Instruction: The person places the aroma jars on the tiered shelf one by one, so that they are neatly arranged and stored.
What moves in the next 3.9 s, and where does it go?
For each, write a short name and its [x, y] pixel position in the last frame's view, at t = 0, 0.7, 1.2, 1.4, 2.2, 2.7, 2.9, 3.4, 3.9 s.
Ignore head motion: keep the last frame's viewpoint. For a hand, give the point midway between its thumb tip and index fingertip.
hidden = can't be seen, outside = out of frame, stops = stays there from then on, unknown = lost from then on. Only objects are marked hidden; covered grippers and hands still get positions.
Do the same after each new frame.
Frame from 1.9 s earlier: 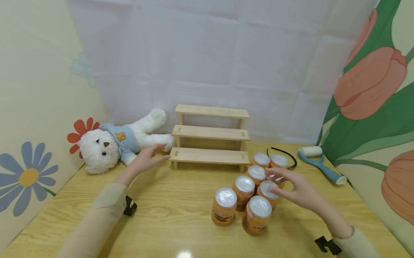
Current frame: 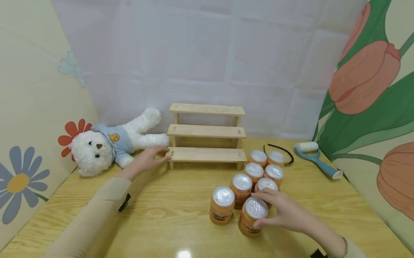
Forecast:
orange aroma jar with silver lid: [253, 216] [252, 217] [249, 218] [252, 215] [260, 169] [254, 143] [251, 136] [239, 122] [228, 110]
right hand: [238, 207] [236, 209] [233, 212] [236, 208] [248, 159] [242, 133] [239, 126] [227, 112] [215, 100]

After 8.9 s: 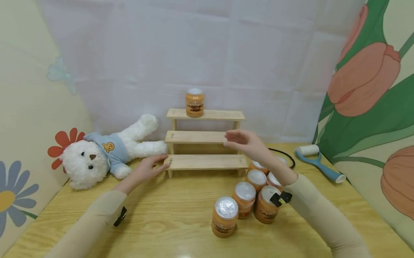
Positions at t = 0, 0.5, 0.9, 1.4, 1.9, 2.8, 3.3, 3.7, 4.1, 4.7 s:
orange aroma jar with silver lid: [224, 216] [224, 216] [224, 216] [224, 216] [219, 214] [215, 213] [217, 212] [222, 197] [227, 178] [233, 152]
right hand: [212, 138] [220, 158] [220, 177] [214, 199] [206, 200] [199, 204] [202, 202] [207, 187] [214, 167] [220, 139]

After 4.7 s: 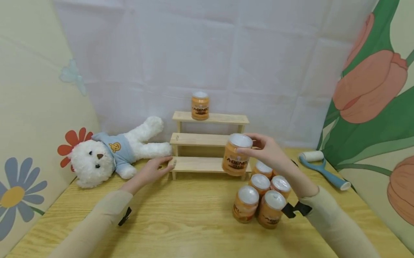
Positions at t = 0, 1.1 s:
orange aroma jar with silver lid: [237, 155] [234, 111]
right hand: [225, 142] [221, 102]

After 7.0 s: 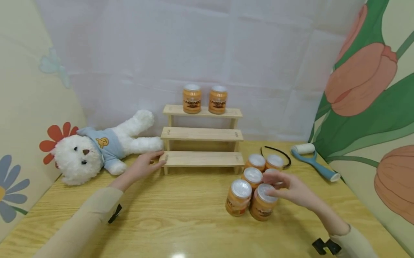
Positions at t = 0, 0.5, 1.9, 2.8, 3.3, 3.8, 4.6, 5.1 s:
orange aroma jar with silver lid: [264, 202] [263, 203] [264, 205] [269, 197] [267, 182] [257, 159] [221, 138] [206, 129]
right hand: [249, 181] [249, 188] [250, 194] [255, 185] [254, 169] [244, 147] [207, 127] [192, 117]

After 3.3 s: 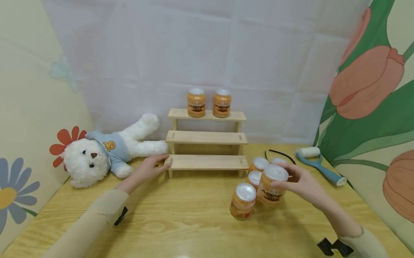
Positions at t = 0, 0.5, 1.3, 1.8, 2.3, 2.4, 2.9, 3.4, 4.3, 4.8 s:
orange aroma jar with silver lid: [272, 185] [261, 162] [225, 141] [210, 132] [200, 131] [199, 131] [197, 128] stops
right hand: [259, 172] [248, 149] [211, 130] [197, 121] [186, 120] [185, 120] [184, 118] [183, 118] [184, 118] [197, 124]

